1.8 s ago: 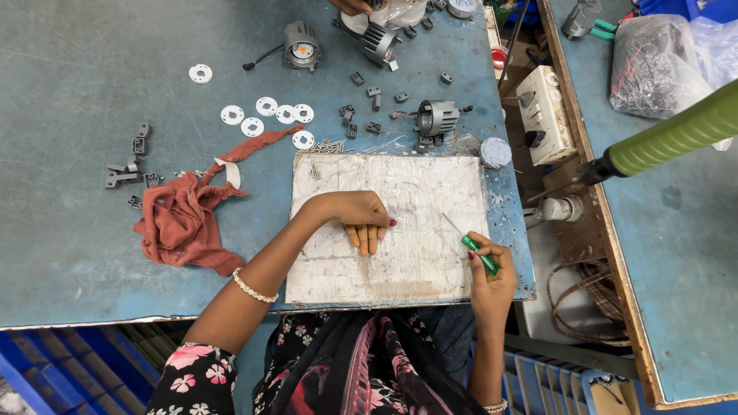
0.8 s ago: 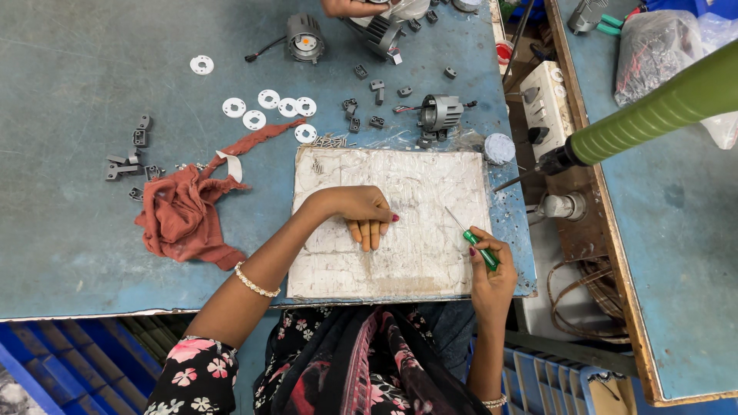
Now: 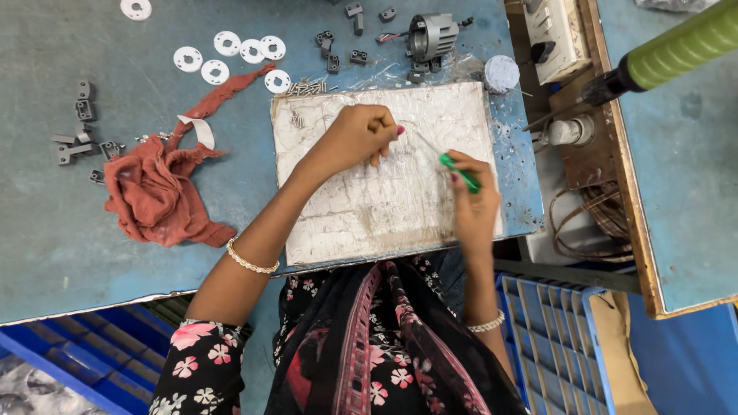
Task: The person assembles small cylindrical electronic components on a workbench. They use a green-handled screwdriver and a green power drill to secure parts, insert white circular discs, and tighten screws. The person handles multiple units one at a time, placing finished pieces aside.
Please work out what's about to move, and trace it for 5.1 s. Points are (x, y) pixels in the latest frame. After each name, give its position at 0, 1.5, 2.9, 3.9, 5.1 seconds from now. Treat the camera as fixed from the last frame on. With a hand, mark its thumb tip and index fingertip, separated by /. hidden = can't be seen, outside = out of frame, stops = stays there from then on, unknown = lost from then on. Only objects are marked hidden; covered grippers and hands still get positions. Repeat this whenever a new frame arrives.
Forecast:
small green-handled screwdriver: (447, 163) (413, 160) stops
green power drill: (675, 52) (675, 52) (699, 87) outside outside
left hand: (399, 130)/(388, 143) (396, 122)/(385, 132) (396, 124)/(385, 134) (391, 106)/(373, 109) (395, 108)/(381, 115)
right hand: (454, 170)/(452, 163) (483, 145)/(485, 135) (516, 171)/(526, 160) (461, 201)/(463, 216) (461, 200)/(463, 216)

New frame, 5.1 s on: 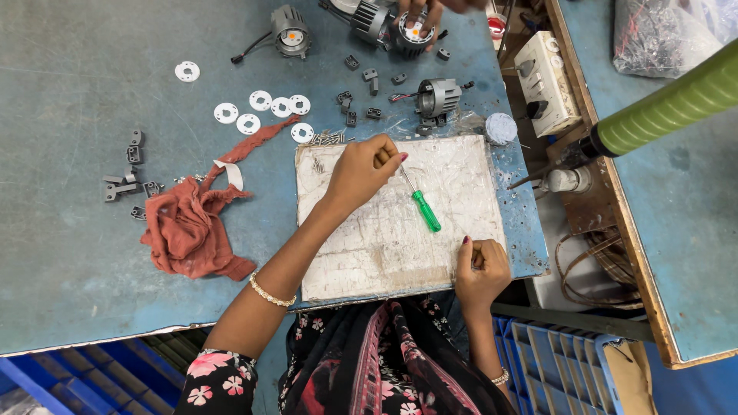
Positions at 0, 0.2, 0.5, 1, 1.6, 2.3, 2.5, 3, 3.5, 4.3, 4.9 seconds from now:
green power drill: (666, 106) (666, 106) (666, 106) (666, 106) (666, 106) (645, 93) (634, 94) (646, 87) (672, 92) (718, 174) (717, 168)
left hand: (405, 156)/(393, 162) (407, 160)/(394, 168) (408, 163)/(394, 169) (408, 166)/(394, 171) (410, 167)/(396, 171) (412, 168)/(397, 172) (412, 169)/(396, 172) (411, 169)/(395, 173) (395, 147)/(386, 136) (415, 62)/(419, 33) (427, 51)/(421, 23)
right hand: (467, 239)/(469, 254) (467, 238)/(469, 253) (468, 237)/(469, 253) (467, 237)/(468, 253) (467, 237)/(469, 253) (496, 157)/(490, 152) (483, 163)/(480, 157) (607, 126)/(610, 113) outside/(669, 77) outside/(621, 202) outside/(613, 191)

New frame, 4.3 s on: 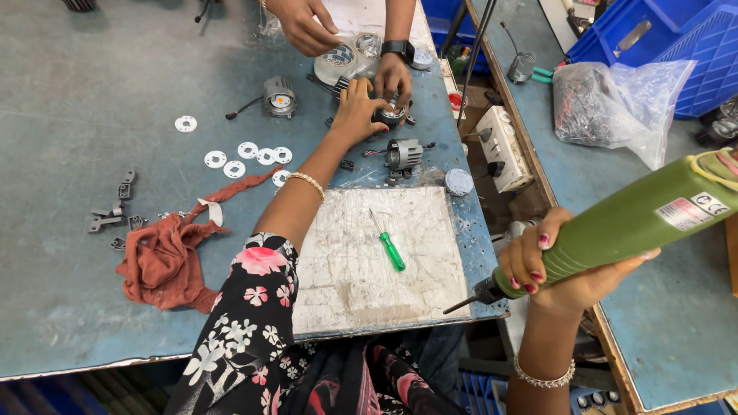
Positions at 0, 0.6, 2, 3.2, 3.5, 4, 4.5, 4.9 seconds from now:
green power drill: (617, 227) (614, 222) (597, 78) (451, 3) (441, 38) (451, 2) stops
left hand: (385, 133)/(388, 110) (395, 125)/(389, 103) (354, 141)/(354, 142) (369, 146)/(370, 147) stops
right hand: (662, 259)/(548, 252) (657, 256)/(540, 242) (643, 114)/(540, 115) outside (480, 10)/(450, 3) outside/(444, 5) outside/(450, 8) outside/(449, 9)

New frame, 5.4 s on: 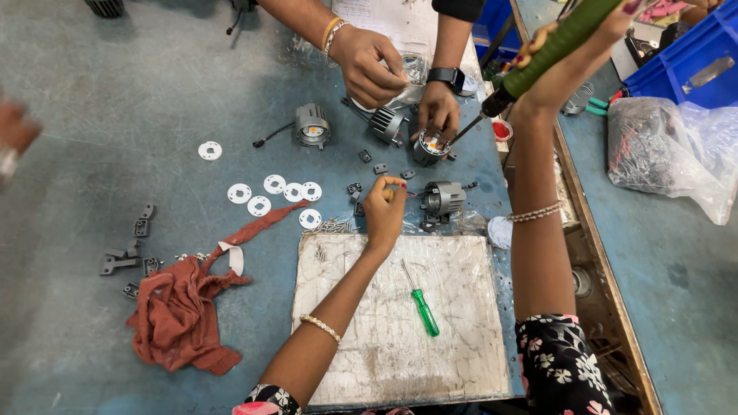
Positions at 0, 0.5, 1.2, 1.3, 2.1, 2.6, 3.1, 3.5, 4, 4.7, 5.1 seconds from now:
green power drill: (559, 44) (596, 79) (590, 86) (591, 85) (593, 81) (535, 41) (513, 44) (512, 46) (509, 53) (494, 58) (500, 64)
left hand: (405, 186)/(404, 185) (436, 200)/(438, 179) (438, 199)/(439, 193) (438, 201)/(440, 193) (436, 198)/(426, 168) (419, 191)/(415, 179) (418, 191)/(415, 182) (418, 191)/(416, 183) (419, 192)/(418, 186) stops
right hand: (620, 32)/(564, 25) (655, 102)/(566, 82) (649, 113)/(562, 87) (650, 112)/(563, 88) (656, 113)/(553, 96) (595, 38)/(516, 37) (548, 32)/(499, 35) (548, 40)/(493, 43) (544, 46)/(491, 47) (531, 46)/(489, 45) (549, 50)/(491, 50)

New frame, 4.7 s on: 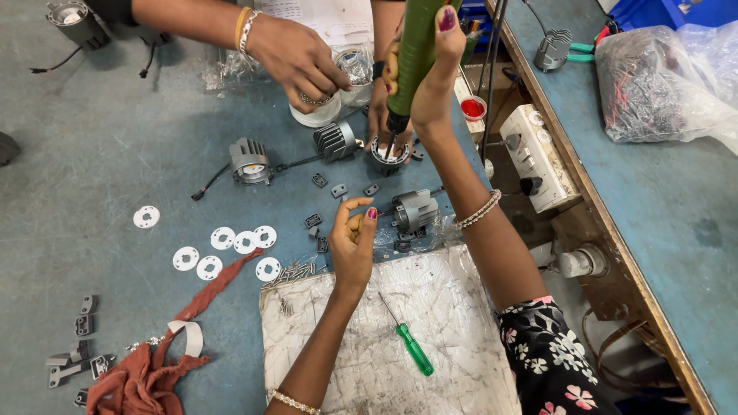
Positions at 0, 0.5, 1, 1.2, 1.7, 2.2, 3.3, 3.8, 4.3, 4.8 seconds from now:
green power drill: (417, 46) (427, 52) (577, 173) (686, 235) outside outside outside outside outside (695, 408)
left hand: (373, 212)/(372, 204) (374, 214)/(373, 207) (409, 252)/(406, 249) (420, 275)/(419, 264) (435, 292)/(433, 287) (441, 404)/(440, 389) outside/(428, 403) outside/(434, 407) outside outside
right hand: (454, 25)/(410, 29) (478, 25)/(414, 35) outside/(589, 136) outside/(624, 245) outside/(657, 327) outside outside outside outside outside

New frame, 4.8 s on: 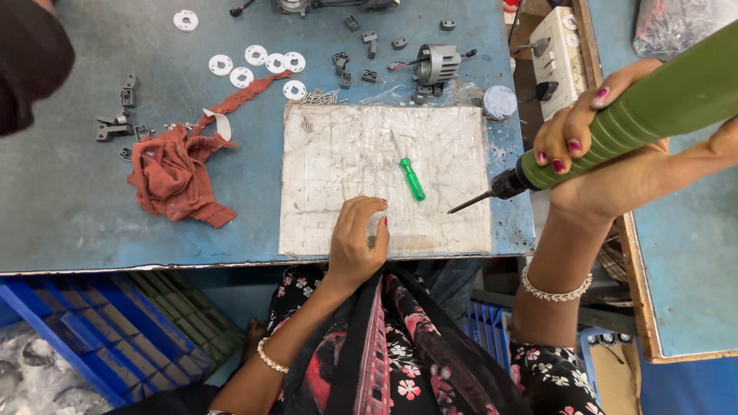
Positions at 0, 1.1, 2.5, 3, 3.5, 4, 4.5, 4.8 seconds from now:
green power drill: (640, 113) (625, 131) (600, 136) (597, 140) (605, 143) (615, 146) (606, 150) (591, 163)
gray cylindrical LED unit with cable: hidden hidden hidden hidden (362, 40) (341, 100) (371, 185) (379, 235)
left hand: (382, 220)/(381, 205) (365, 177)/(362, 161) (366, 178)/(366, 165) (367, 178)/(367, 167) (365, 177)/(360, 161) (370, 122)/(317, 82) (380, 212)/(358, 162) (399, 252)/(375, 207)
right hand: outside/(607, 128) (730, 156)/(592, 151) (701, 153)/(574, 150) (704, 168)/(567, 160) (696, 171)/(563, 164) (709, 179)/(568, 168) (699, 184)/(569, 171) (697, 171)/(583, 165)

